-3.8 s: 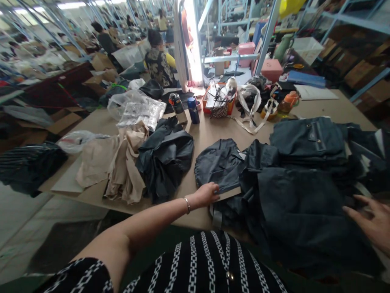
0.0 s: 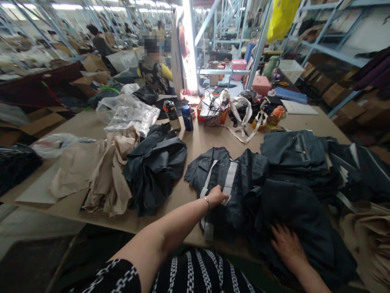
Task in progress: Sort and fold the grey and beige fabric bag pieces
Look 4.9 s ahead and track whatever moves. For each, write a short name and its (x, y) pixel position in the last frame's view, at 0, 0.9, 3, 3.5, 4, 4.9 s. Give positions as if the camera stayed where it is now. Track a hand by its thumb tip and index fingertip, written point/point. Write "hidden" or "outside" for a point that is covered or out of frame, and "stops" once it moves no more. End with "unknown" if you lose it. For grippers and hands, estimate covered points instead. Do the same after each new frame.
dark grey fabric bag piece: (230, 186) (231, 192) (233, 195) (259, 220) (289, 228) (289, 228)
right hand: (275, 239)/(269, 226) (233, 183)/(229, 181) (247, 213)/(249, 219) (279, 183)/(267, 184) (301, 209)/(300, 200) (223, 185)/(219, 186)

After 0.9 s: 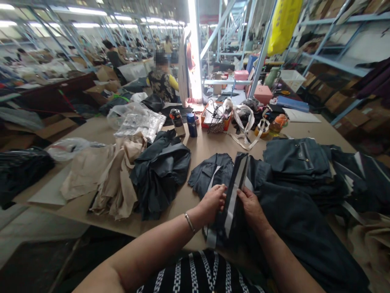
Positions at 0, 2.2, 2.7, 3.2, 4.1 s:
dark grey fabric bag piece: (235, 198) (237, 200) (262, 226) (292, 235) (292, 235)
right hand: (237, 189)/(232, 187) (251, 219)/(252, 225) (281, 189)/(270, 191) (305, 217)/(305, 208) (227, 191)/(222, 191)

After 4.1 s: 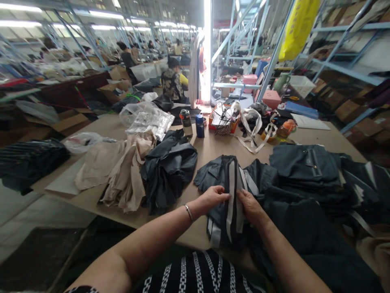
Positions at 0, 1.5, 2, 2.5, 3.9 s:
dark grey fabric bag piece: (232, 202) (230, 235) (234, 203) (284, 217) (310, 253)
left hand: (234, 196)/(229, 196) (211, 189)/(216, 184) (224, 166)/(225, 168) (255, 163)/(254, 162) (226, 200)/(223, 203)

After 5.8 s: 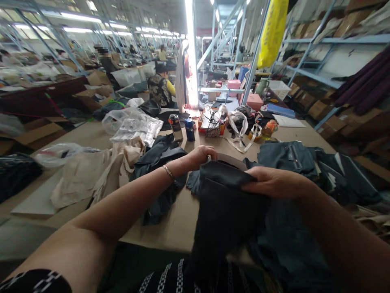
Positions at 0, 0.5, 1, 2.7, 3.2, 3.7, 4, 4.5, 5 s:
dark grey fabric bag piece: (227, 212) (262, 199) (293, 216) (293, 216) (293, 216) hidden hidden hidden hidden
dark grey fabric bag piece: hidden hidden (218, 184) (214, 200) (220, 184) (273, 215) (296, 227) stops
right hand: (237, 190)/(237, 197) (287, 182)/(285, 182) (309, 212)/(310, 209) (232, 204)/(235, 214) (236, 167)/(232, 169) unknown

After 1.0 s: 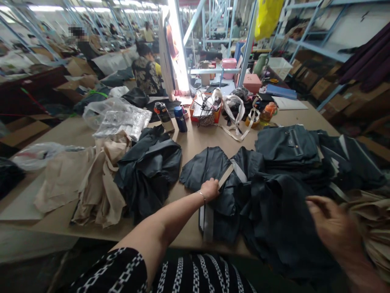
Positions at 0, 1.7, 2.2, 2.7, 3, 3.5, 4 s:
dark grey fabric bag piece: (212, 177) (203, 200) (202, 189) (270, 214) (294, 223) stops
left hand: (219, 193)/(218, 186) (195, 154)/(191, 167) unknown
right hand: (310, 206)/(310, 202) (224, 202)/(228, 212) (224, 164)/(221, 165) unknown

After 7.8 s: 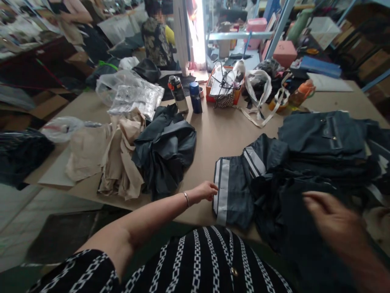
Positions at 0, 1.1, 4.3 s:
dark grey fabric bag piece: (233, 192) (229, 189) (260, 191)
left hand: (216, 194)/(219, 192) (223, 186)/(226, 181) (121, 154)/(115, 150)
right hand: (304, 206)/(298, 199) (228, 185)/(230, 179) (278, 191)/(275, 173)

